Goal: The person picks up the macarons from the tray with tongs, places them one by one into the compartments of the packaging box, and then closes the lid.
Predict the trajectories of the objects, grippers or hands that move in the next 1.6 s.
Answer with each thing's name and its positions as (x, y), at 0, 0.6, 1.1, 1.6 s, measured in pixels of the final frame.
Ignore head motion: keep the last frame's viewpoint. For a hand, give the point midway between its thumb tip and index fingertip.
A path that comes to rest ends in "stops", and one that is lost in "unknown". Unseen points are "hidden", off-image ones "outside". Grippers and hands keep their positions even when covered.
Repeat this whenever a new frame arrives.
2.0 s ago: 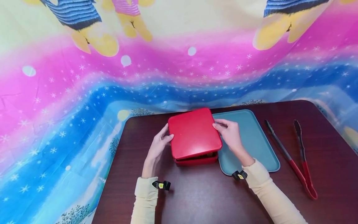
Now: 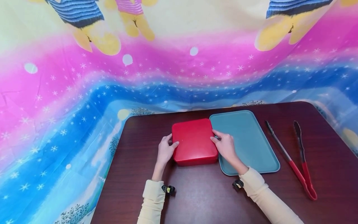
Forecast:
left hand: (177, 138) (177, 137) (177, 138) (176, 130)
right hand: (214, 133) (214, 133) (212, 134) (208, 127)

